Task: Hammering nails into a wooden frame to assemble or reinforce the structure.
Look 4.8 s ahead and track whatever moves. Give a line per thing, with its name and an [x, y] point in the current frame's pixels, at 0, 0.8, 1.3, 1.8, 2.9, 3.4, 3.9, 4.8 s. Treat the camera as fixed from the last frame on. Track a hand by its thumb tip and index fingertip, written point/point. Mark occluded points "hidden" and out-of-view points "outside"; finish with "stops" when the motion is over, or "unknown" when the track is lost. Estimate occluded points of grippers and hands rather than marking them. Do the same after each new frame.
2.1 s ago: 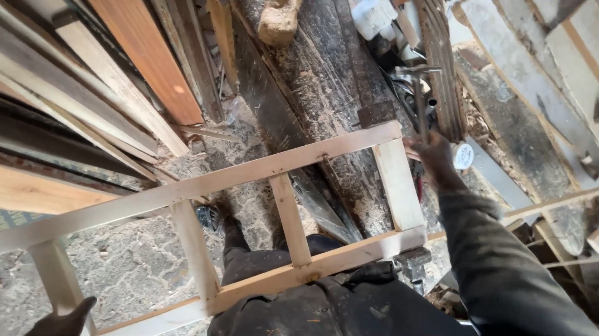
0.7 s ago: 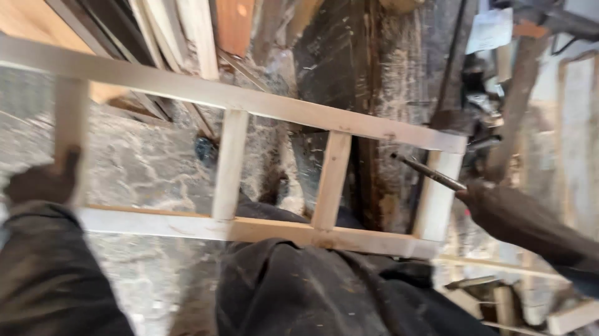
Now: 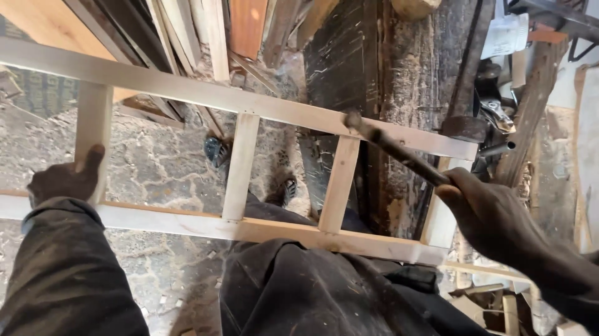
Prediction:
metal hammer: [404, 157] [452, 174] [521, 144] [532, 138] [440, 183] [461, 172] [453, 174] [529, 143]
right hand: [444, 191]/[450, 193] [504, 207]/[502, 211] [484, 159]/[490, 155] [489, 164]/[495, 166] [475, 208]/[488, 219] [490, 207]/[486, 206] [489, 213]/[487, 203] [483, 165]/[488, 161]

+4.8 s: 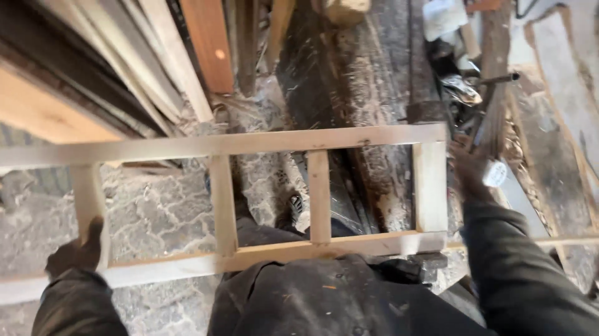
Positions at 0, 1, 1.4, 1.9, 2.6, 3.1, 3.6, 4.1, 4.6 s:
metal hammer: [483, 114] [381, 193] [402, 183] [434, 185] [478, 123] [423, 172] [433, 172] [472, 117] [483, 128]
right hand: [447, 144]/[452, 139] [421, 223]/[429, 221] [433, 202]/[440, 199] [455, 209]/[470, 212] [449, 143]/[450, 141] [444, 195]/[446, 207] [454, 205]/[460, 207] [451, 143]/[451, 139] [465, 154]/[464, 157]

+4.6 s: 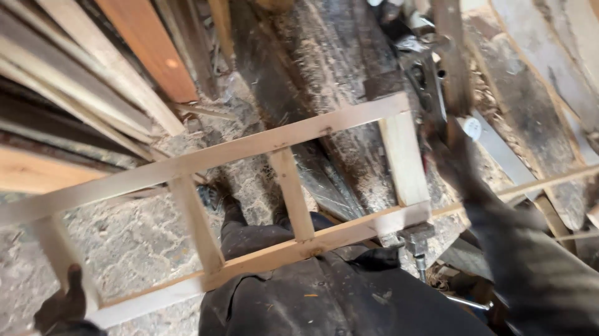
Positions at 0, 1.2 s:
metal hammer: [436, 93] [409, 177]
left hand: [75, 261]/[74, 301] [93, 265]/[96, 302]
right hand: [422, 125]/[424, 126] [426, 189]/[439, 187]

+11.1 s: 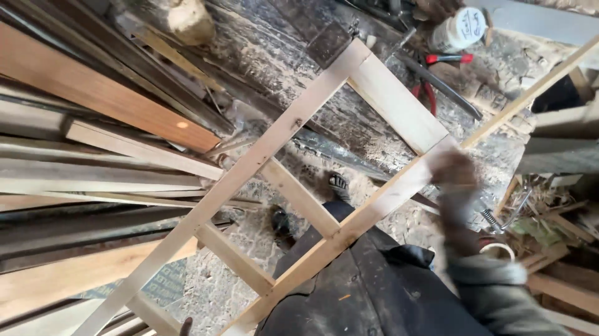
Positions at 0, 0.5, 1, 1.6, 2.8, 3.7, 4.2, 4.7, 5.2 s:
metal hammer: [431, 78] [431, 78] [417, 72] [453, 73] [409, 94] [420, 103] [397, 94] [390, 81] [362, 78]
bunch of small nails: hidden hidden hidden [355, 153] [381, 139] [343, 70] stops
right hand: [443, 171]/[435, 175] [280, 205]/[293, 192] [432, 79]/[436, 72] [431, 118]/[438, 131] [389, 125]/[390, 140] [399, 129]/[394, 149] [381, 124]/[378, 144] [366, 116]/[368, 125] [372, 105]/[360, 127]

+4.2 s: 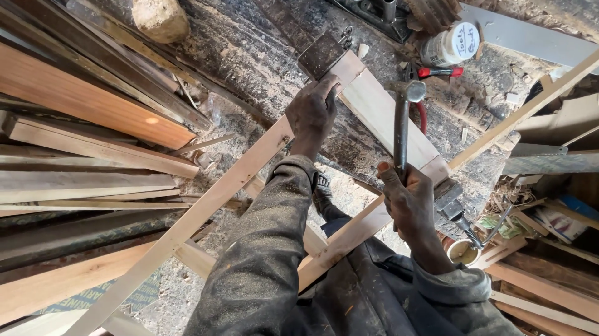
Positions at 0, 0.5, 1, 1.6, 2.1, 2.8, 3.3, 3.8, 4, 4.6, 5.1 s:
metal hammer: [402, 131] [394, 117] [363, 109] [354, 112] [369, 103] [366, 111] [364, 117] [385, 111] [400, 109] [409, 105] [404, 133]
bunch of small nails: [337, 84] [338, 86] [338, 83] [335, 85] hidden hidden [337, 144] [355, 143] [356, 151] [343, 109] [335, 79]
left hand: [334, 87]/[336, 80] [335, 90]/[335, 89] [334, 92]/[338, 85] [332, 92]/[336, 86] [314, 80]/[313, 79] [318, 82]/[317, 79] [330, 134]/[331, 110] [348, 144]/[350, 120] [343, 136]/[356, 124] [363, 141]/[362, 137] [345, 76]/[345, 72]
right hand: [383, 162]/[379, 181] [368, 153]/[370, 162] [375, 141]/[359, 159] [367, 136]/[362, 166] [373, 139]/[374, 161] [379, 160]/[386, 170] [342, 157]/[349, 151] [359, 150]/[359, 150] [370, 148]/[369, 151] [390, 143]/[383, 162] [388, 159]/[380, 180]

